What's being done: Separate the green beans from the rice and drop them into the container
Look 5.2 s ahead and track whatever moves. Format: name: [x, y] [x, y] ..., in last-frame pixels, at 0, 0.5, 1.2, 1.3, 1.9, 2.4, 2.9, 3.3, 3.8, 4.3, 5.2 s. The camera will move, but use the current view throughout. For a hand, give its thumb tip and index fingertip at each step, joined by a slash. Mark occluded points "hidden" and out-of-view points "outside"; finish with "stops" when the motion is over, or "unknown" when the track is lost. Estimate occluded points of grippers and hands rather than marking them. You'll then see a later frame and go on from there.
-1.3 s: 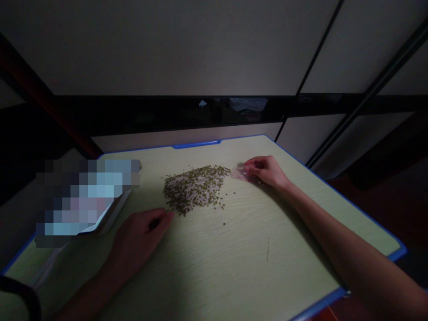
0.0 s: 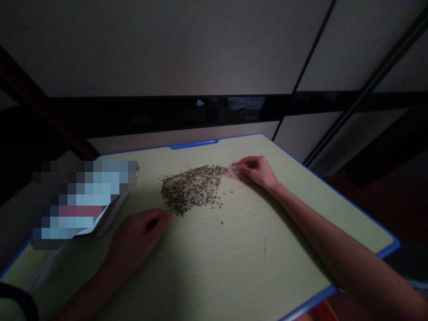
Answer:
clear pink plastic protractor: [237, 172] [236, 173] [235, 174] [235, 174] [233, 177] [232, 178] [232, 179] [231, 180] [232, 183] [230, 183] [229, 197]
right hand: [238, 168]/[236, 167] [236, 169]/[234, 168] [235, 171]/[232, 170] [234, 171]/[232, 171] [234, 174]/[232, 173] [233, 176]/[230, 176] [232, 176]/[228, 176] [229, 178]/[226, 177] [228, 180]/[224, 179] [225, 180]/[222, 179] [226, 193]/[220, 192]

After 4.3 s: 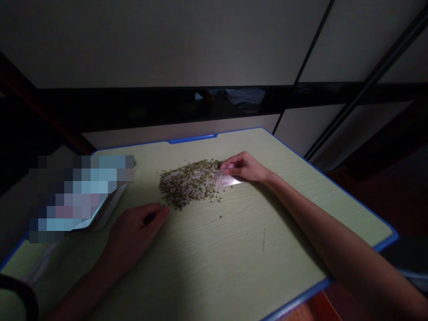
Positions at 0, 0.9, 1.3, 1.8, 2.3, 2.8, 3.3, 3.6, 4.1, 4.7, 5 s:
clear pink plastic protractor: [228, 177] [227, 191] [232, 196] [246, 191] [250, 190] [254, 196] [254, 195] [254, 192] [252, 191] [250, 191] [248, 191]
right hand: [223, 174]/[220, 174] [224, 187]/[219, 187] [227, 191]/[222, 191] [241, 189]/[237, 188] [246, 187]/[243, 185] [247, 195]/[245, 191] [248, 193]/[247, 190] [248, 189]/[247, 186] [247, 191]/[247, 188] [245, 190]/[245, 187] [243, 189]/[243, 187]

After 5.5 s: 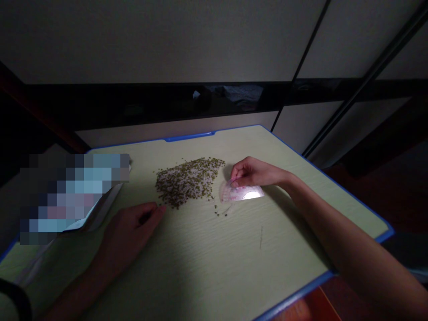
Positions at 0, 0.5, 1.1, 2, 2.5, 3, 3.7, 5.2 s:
clear pink plastic protractor: [241, 191] [244, 183] [234, 194] [238, 201] [238, 201] [236, 215] [248, 241] [276, 252]
small bunch of white rice grains: [227, 209] [227, 209] [226, 209] [231, 218] [232, 221] [238, 228] [256, 252] [283, 269]
right hand: [233, 188]/[234, 186] [237, 179]/[240, 177] [229, 192]/[228, 191] [232, 199]/[233, 197] [232, 199]/[232, 197] [230, 214]/[229, 211] [243, 248]/[241, 238] [269, 245]/[263, 240]

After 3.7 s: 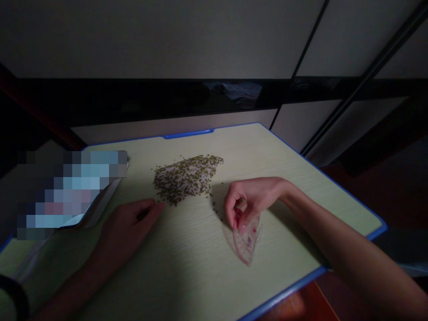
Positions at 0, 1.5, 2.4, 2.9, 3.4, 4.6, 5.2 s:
clear pink plastic protractor: [246, 236] [274, 247] [288, 271] [291, 275] [248, 160] [235, 190] [237, 196]
small bunch of white rice grains: [254, 247] [279, 261] [293, 285] hidden hidden hidden hidden
right hand: [242, 243]/[240, 234] [267, 240]/[261, 236] [284, 258]/[272, 253] [288, 265]/[283, 254] [249, 150]/[251, 151] [226, 187]/[229, 184] [229, 193]/[231, 190]

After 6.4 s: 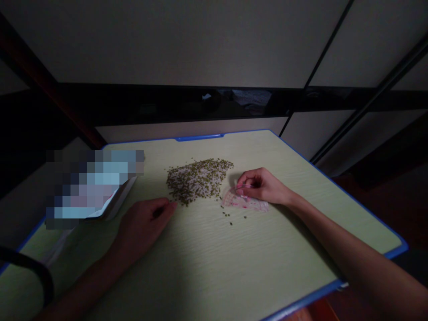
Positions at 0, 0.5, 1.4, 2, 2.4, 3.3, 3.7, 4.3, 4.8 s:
clear pink plastic protractor: [243, 200] [232, 211] [239, 200] [230, 219] [240, 209] [241, 249] [218, 254] [198, 289] [246, 266]
small bunch of green beans: [229, 215] [230, 222] [231, 225] [229, 235] [231, 243] [228, 257] [214, 271] [213, 297] [215, 295]
right hand: [236, 194]/[239, 193] [226, 207]/[229, 204] [232, 193]/[235, 193] [221, 216]/[218, 212] [231, 206]/[233, 203] [236, 233]/[244, 236] [213, 245]/[214, 241] [190, 287]/[187, 269] [240, 250]/[247, 247]

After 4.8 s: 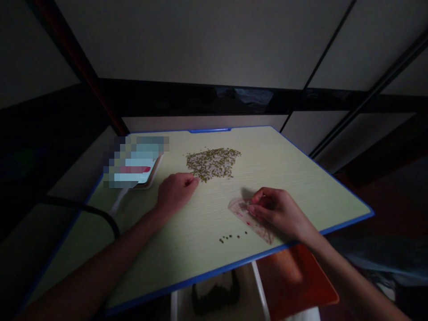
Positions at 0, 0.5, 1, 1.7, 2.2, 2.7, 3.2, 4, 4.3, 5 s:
clear pink plastic protractor: [253, 219] [226, 227] [229, 218] [224, 250] [224, 255] [221, 262] [249, 164] [247, 158] [243, 164] [241, 166]
small bunch of green beans: [230, 237] [227, 245] [224, 249] [227, 263] [226, 266] hidden hidden hidden hidden hidden
right hand: [248, 208]/[253, 208] [223, 218]/[227, 216] [225, 212]/[222, 211] [219, 246]/[215, 239] [219, 247]/[215, 240] [218, 259]/[214, 249] [248, 151]/[247, 156] [244, 155]/[246, 154] [240, 161]/[241, 159] [237, 164]/[239, 163]

